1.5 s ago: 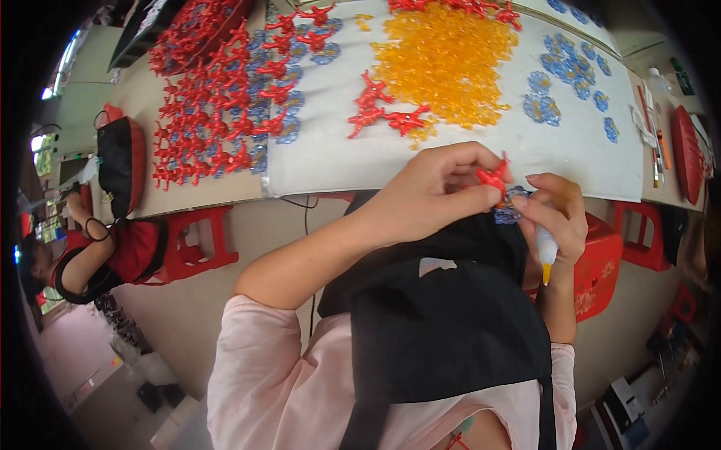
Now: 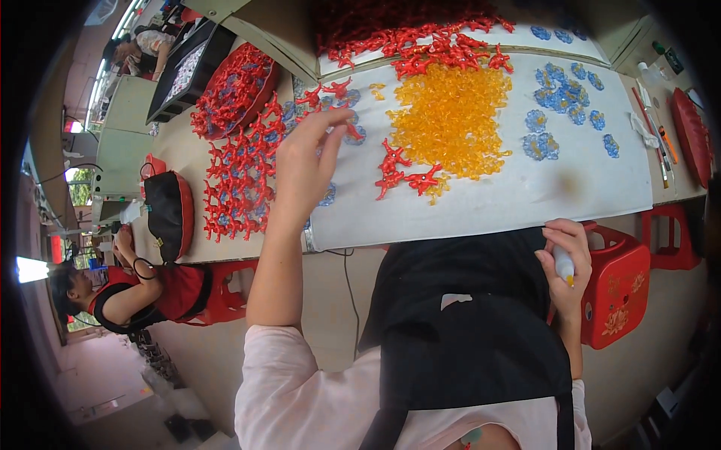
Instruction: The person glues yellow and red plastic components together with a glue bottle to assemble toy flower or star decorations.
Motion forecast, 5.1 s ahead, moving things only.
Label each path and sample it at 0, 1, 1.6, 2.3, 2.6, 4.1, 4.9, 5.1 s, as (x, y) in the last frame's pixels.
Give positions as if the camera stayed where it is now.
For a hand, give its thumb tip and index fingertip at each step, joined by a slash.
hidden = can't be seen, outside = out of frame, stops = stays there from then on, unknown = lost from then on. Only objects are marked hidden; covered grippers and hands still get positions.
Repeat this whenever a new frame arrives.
glue bottle with yellow nozzle: (563, 263) (581, 256) (610, 302) (581, 301) (578, 299) (590, 182) (607, 239) (614, 264)
red plastic figure: (393, 157) (468, 181) (531, 231) (530, 231) (530, 233) (485, 200) (522, 218) (544, 231)
blue plastic flower base: (548, 146) (548, 146) (548, 146) (548, 146) (548, 146) (548, 146) (584, 220) (588, 247)
left hand: (344, 129)/(345, 111) (469, 195)/(469, 154) (527, 238)/(535, 217) (527, 245)/(531, 218) (529, 244)/(533, 217) (475, 204)/(485, 187) (513, 219)/(525, 207) (538, 232)/(550, 218)
right hand: (539, 249)/(546, 232) (567, 264)/(582, 230) (583, 321)/(623, 294) (551, 307)/(591, 290) (547, 306)/(588, 290) (571, 175)/(578, 154) (578, 226)/(589, 210) (581, 256)/(596, 235)

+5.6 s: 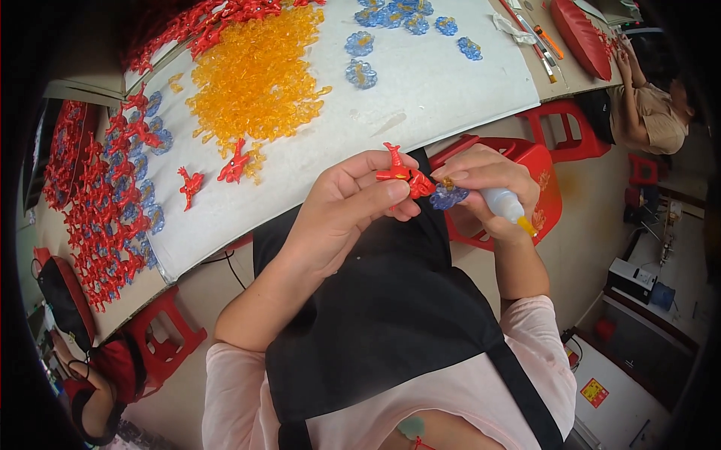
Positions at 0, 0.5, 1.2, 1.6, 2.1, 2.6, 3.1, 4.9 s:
glue bottle with yellow nozzle: (504, 204) (494, 210) (492, 237) (493, 236) (487, 240) (480, 232) (478, 230) (444, 228)
red plastic figure: (404, 175) (401, 179) (405, 190) (412, 191) (414, 199) (409, 193) (408, 190) (377, 188)
blue plastic flower base: (447, 196) (437, 198) (434, 222) (437, 226) (436, 232) (430, 223) (428, 221) (385, 219)
left hand: (400, 182)/(412, 164) (404, 189)/(409, 172) (406, 203)/(412, 185) (412, 203)/(419, 189) (418, 212)/(423, 198) (415, 213)/(420, 186) (417, 210)/(422, 187) (380, 215)/(385, 184)
right hand: (446, 199)/(455, 181) (443, 200)/(446, 183) (442, 222)/(440, 203) (445, 225)/(442, 207) (446, 231)/(441, 216) (443, 219)/(439, 206) (439, 223)/(437, 205) (402, 211)/(398, 201)

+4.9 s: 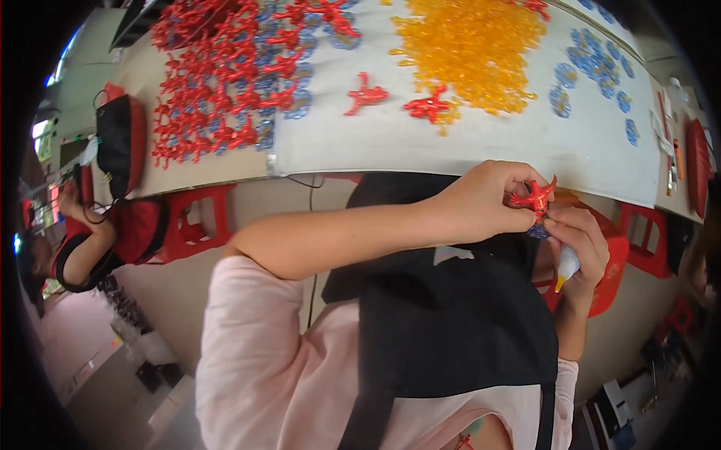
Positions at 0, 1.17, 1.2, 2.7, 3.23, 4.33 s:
glue bottle with yellow nozzle: (568, 262) (571, 238) (573, 238) (601, 289) (589, 282) (608, 264)
red plastic figure: (534, 199) (325, 47) stops
blue plastic flower base: (539, 229) (341, 59) stops
red plastic figure: (365, 97) (377, 92) (381, 91) (552, 191) (552, 193) (542, 169)
left hand: (529, 223)/(539, 200) (364, 107)/(383, 85) (369, 106)/(387, 84) (546, 200)/(550, 173) (543, 204)/(553, 178) (532, 168)/(540, 156)
right hand: (542, 230)/(548, 220) (541, 221)/(560, 198) (549, 226)/(572, 202) (569, 296)/(615, 285) (554, 284)/(602, 278) (580, 259)/(621, 258)

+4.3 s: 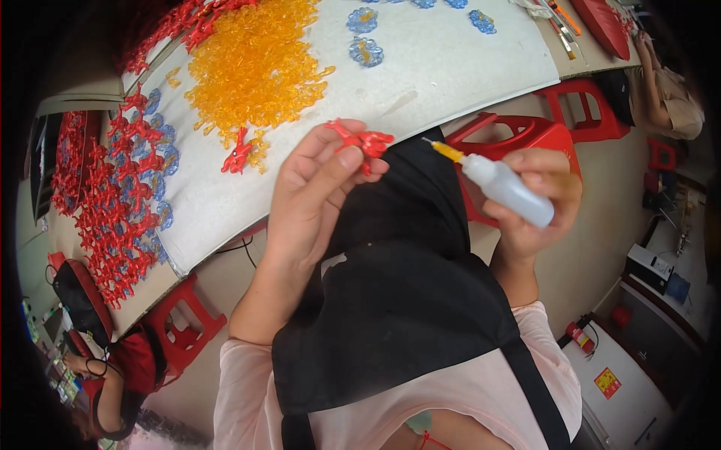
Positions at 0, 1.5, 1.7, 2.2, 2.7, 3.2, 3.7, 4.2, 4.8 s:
glue bottle with yellow nozzle: (508, 190) (513, 172) (511, 175) (507, 186) (500, 199) (509, 197) (501, 200) (492, 191) (477, 189)
red plastic figure: (364, 143) (402, 164) (404, 167) (401, 168) (400, 170) (406, 175) (410, 174) (413, 168) (401, 157)
blue plastic flower base: (365, 51) (456, 186) (451, 187) (443, 187) (439, 196) (448, 202) (444, 207) (440, 198) (428, 187)
left hand: (351, 150)/(363, 128) (401, 176)/(410, 149) (404, 179)/(415, 154) (401, 182)/(408, 155) (402, 188)/(410, 164) (410, 194)/(418, 171) (413, 189)/(423, 171) (419, 184)/(427, 169) (412, 180)/(419, 155)
right hand: (470, 203)/(522, 175) (458, 192)/(465, 169) (454, 190)/(461, 171) (455, 187)/(454, 174) (447, 197)/(444, 177) (453, 198)/(447, 180) (454, 205)/(448, 191) (454, 198)/(444, 184) (440, 187)/(431, 170)

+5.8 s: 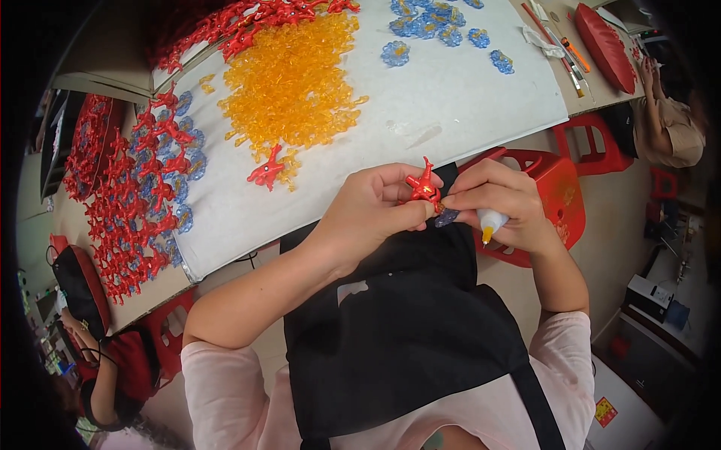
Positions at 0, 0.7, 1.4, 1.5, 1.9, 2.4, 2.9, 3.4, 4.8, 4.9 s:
glue bottle with yellow nozzle: (476, 217) (473, 219) (471, 205) (476, 206) (477, 213) (487, 202) (540, 229) (496, 259) (580, 215) (578, 210)
red plastic figure: (407, 188) (404, 190) (194, 190) (194, 189) (184, 194) stops
blue plastic flower base: (432, 214) (432, 213) (205, 188) (206, 187) (201, 192) stops
red plastic figure: (267, 170) (267, 170) (267, 170) (267, 170) (274, 171) (330, 168) (385, 184) (393, 192) (511, 138) (513, 137)

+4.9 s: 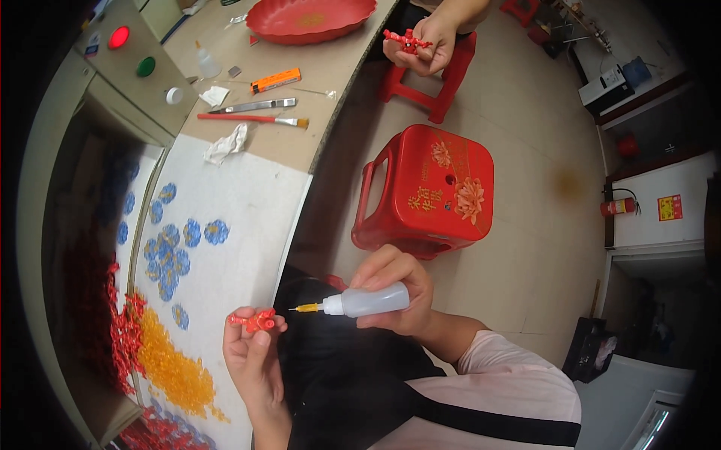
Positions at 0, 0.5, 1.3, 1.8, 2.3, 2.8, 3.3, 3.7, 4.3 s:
glue bottle with yellow nozzle: (367, 300) (359, 265) (356, 270) (360, 361) (330, 430) (330, 424) (325, 388) (231, 218) (287, 284)
red plastic figure: (256, 322) (261, 295) (263, 299) (258, 357) (256, 401) (260, 396) (244, 386) (229, 393) (234, 386)
blue plastic flower base: (215, 232) (215, 232) (215, 232) (215, 232) (215, 232) (215, 232) (215, 232) (213, 233) (256, 288)
left hand: (263, 331)/(249, 309) (265, 300)/(253, 284) (266, 305)/(253, 286) (257, 371)/(248, 341) (260, 414)/(246, 385) (262, 410)/(253, 379) (246, 399)/(240, 372) (229, 404)/(222, 380) (233, 398)/(228, 373)
right hand: (355, 330)/(372, 291) (346, 292)/(359, 255) (346, 296)/(357, 260) (353, 388)/(361, 344) (328, 438)/(325, 428) (327, 430)/(321, 423) (320, 396)/(317, 382) (232, 232)/(219, 215) (288, 280)/(254, 285)

